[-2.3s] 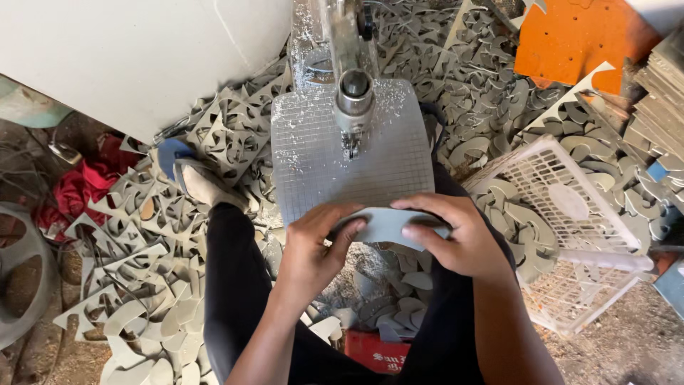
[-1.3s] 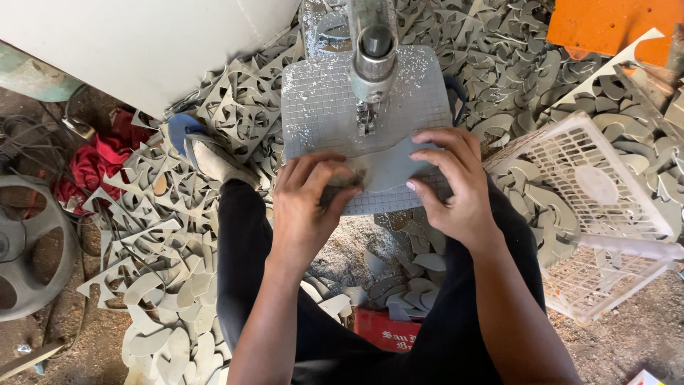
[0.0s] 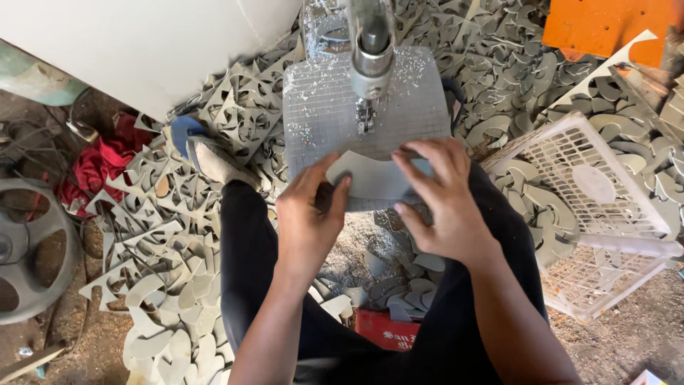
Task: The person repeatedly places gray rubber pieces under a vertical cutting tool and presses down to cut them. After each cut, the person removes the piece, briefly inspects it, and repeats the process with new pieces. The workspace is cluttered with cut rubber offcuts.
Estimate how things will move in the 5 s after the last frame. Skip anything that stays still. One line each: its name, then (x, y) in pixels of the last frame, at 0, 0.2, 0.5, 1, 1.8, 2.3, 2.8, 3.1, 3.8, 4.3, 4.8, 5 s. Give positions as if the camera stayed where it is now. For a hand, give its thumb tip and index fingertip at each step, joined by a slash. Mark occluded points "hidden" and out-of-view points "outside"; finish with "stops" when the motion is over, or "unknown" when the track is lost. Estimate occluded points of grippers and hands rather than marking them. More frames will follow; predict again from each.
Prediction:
gray curved rubber piece: (375, 178) (377, 176) (379, 170) (381, 159) (383, 157) (384, 156) (383, 155) (382, 151) (381, 148) (381, 145) stops
left hand: (346, 183)/(335, 158) (346, 179)/(336, 151) (379, 199)/(342, 148) (383, 182)/(349, 135) (384, 177)/(350, 131) (380, 174)/(349, 129) (375, 172)/(347, 129) (370, 165)/(347, 126) (386, 165)/(344, 119) (378, 159)/(344, 110) (375, 155)/(338, 104) (375, 153)/(331, 104)
right hand: (399, 206)/(397, 163) (405, 199)/(409, 163) (412, 193)/(417, 155) (412, 181)/(420, 148) (408, 178)/(419, 144) (406, 176)/(420, 147) (403, 176)/(419, 149) (400, 173)/(416, 149) (391, 172)/(414, 147) (389, 170)/(412, 150) (383, 167)/(410, 152) (383, 167)/(408, 151)

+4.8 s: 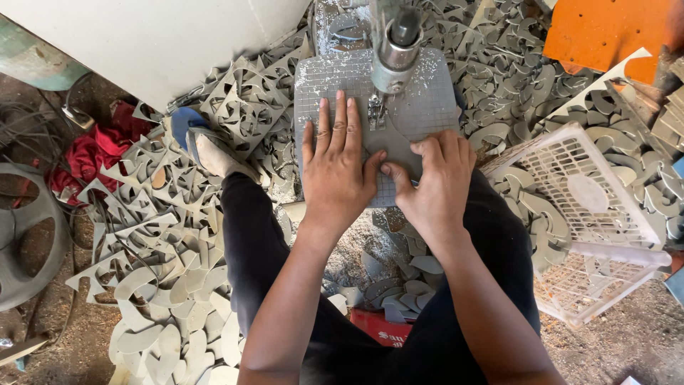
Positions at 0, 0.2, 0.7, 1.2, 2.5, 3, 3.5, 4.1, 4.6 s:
gray curved rubber piece: (387, 141) (385, 140) (385, 138) (385, 137) (383, 143) (379, 141) (380, 138) (374, 136) (371, 135)
left hand: (381, 153)/(347, 100) (381, 151)/(340, 100) (381, 149)/(336, 103) (378, 145)/(348, 113) (373, 140)/(360, 99) (369, 134)/(360, 97) (371, 152)/(357, 122) (380, 184)/(353, 120) (379, 180)/(350, 113)
right hand: (388, 166)/(416, 152) (388, 165)/(414, 151) (386, 163)/(413, 148) (382, 160)/(412, 148) (389, 188)/(403, 150) (377, 190)/(402, 147) (365, 187)/(410, 112) (368, 192)/(407, 108) (376, 192)/(400, 118)

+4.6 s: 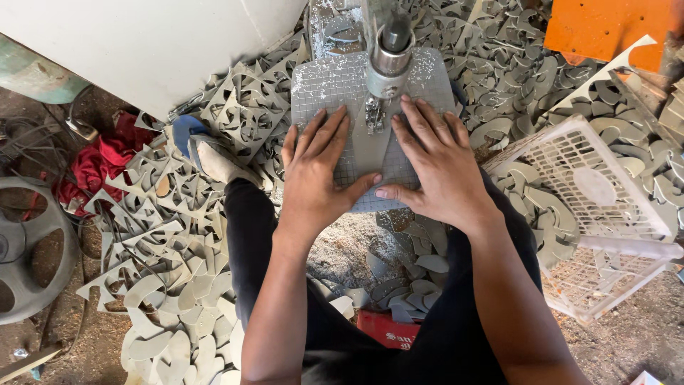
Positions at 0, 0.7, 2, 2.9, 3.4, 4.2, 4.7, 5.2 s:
gray curved rubber piece: (370, 138) (365, 133) (358, 115) (351, 98) (300, 120) (345, 184) (585, 217) hidden
left hand: (379, 183)/(348, 117) (356, 167)/(352, 123) (336, 129)/(337, 112) (335, 114)/(331, 103) (341, 177)/(339, 168) (298, 168)/(295, 148) (344, 196)/(348, 183) (388, 258)/(389, 246)
right hand: (378, 194)/(399, 119) (379, 180)/(399, 121) (378, 175)/(396, 119) (377, 172)/(393, 117) (417, 180)/(423, 152) (408, 219)/(386, 197) (622, 241)/(621, 224) (419, 135)/(436, 97)

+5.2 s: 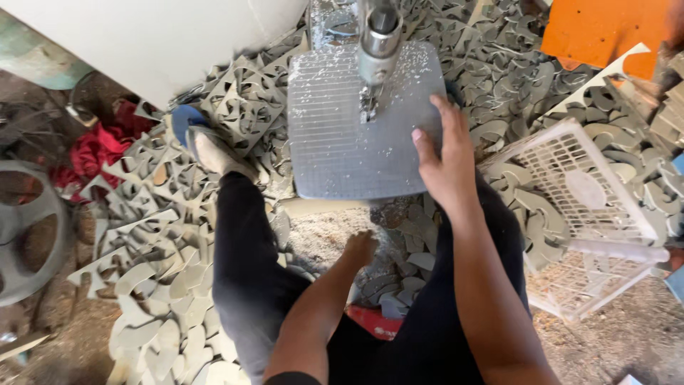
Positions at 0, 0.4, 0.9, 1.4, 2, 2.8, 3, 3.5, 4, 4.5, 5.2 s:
gray curved rubber piece: hidden hidden (391, 189) (388, 145) (378, 152) (374, 137) (375, 136) (375, 135) (374, 133) stops
left hand: (381, 253)/(383, 242) (372, 266)/(375, 260) (338, 203)/(337, 207) (346, 157)/(346, 159) (347, 168)/(343, 153) (359, 157)/(342, 152) (359, 157)/(341, 151) (358, 155)/(341, 149) (360, 151)/(342, 145) (355, 145)/(339, 135) (372, 156)/(338, 119)
right hand: (414, 129)/(431, 92) (418, 137)/(435, 103) (450, 136)/(443, 120) (429, 149)/(437, 131) (411, 165)/(411, 145) (409, 143)/(401, 120) (408, 141)/(400, 117) (410, 139)/(401, 115) (409, 138)/(403, 116) (404, 139)/(405, 122) (398, 147)/(406, 136)

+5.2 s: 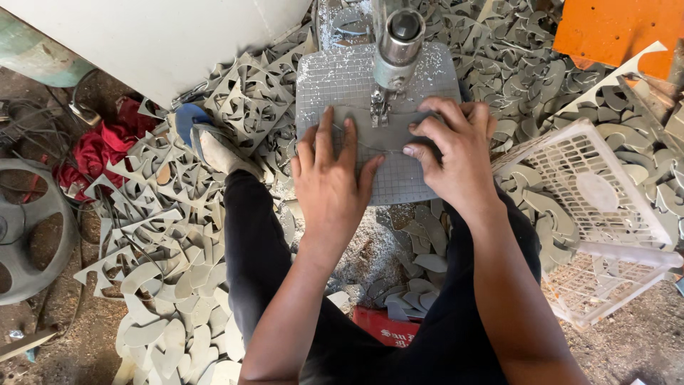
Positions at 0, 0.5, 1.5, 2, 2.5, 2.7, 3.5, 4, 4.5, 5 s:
left hand: (381, 159)/(347, 121) (404, 183)/(362, 133) (401, 157)/(353, 106) (399, 158)/(356, 99) (393, 153)/(354, 94) (385, 151)/(354, 97) (375, 140)/(363, 95) (374, 156)/(360, 108) (377, 153)/(360, 107) (371, 147)/(359, 106)
right hand: (407, 150)/(416, 138) (405, 151)/(415, 138) (409, 162)/(424, 124) (399, 164)/(426, 140) (394, 166)/(423, 147) (389, 165)/(420, 148) (386, 174)/(413, 152) (374, 173)/(410, 121) (371, 167)/(415, 109) (367, 166)/(411, 98)

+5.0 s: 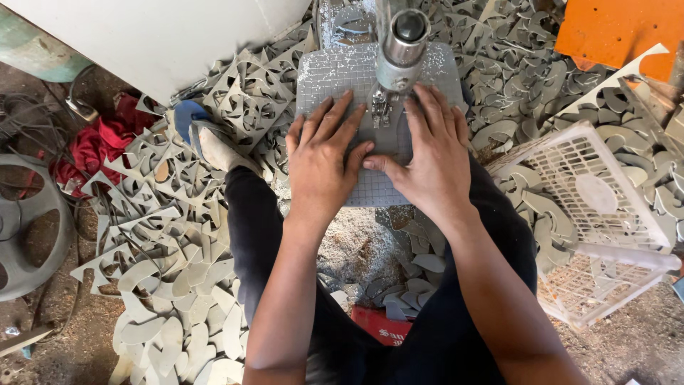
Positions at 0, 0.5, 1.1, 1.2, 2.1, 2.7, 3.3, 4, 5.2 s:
gray curved rubber piece: (382, 130) (380, 129) (376, 130) (375, 127) (370, 121) (369, 115) (369, 111) (370, 103) (376, 86)
left hand: (372, 147)/(360, 106) (366, 142)/(353, 123) (380, 156)/(360, 121) (379, 154)/(359, 118) (375, 146)/(357, 109) (374, 141)/(356, 104) (375, 137)/(356, 100) (373, 130)/(360, 96) (369, 114)/(369, 86)
right hand: (367, 166)/(412, 98) (360, 161)/(404, 111) (388, 172)/(409, 114) (388, 169)/(410, 109) (389, 160)/(404, 111) (396, 149)/(403, 107) (396, 144)/(404, 106) (398, 141)/(408, 105) (397, 135)/(410, 94)

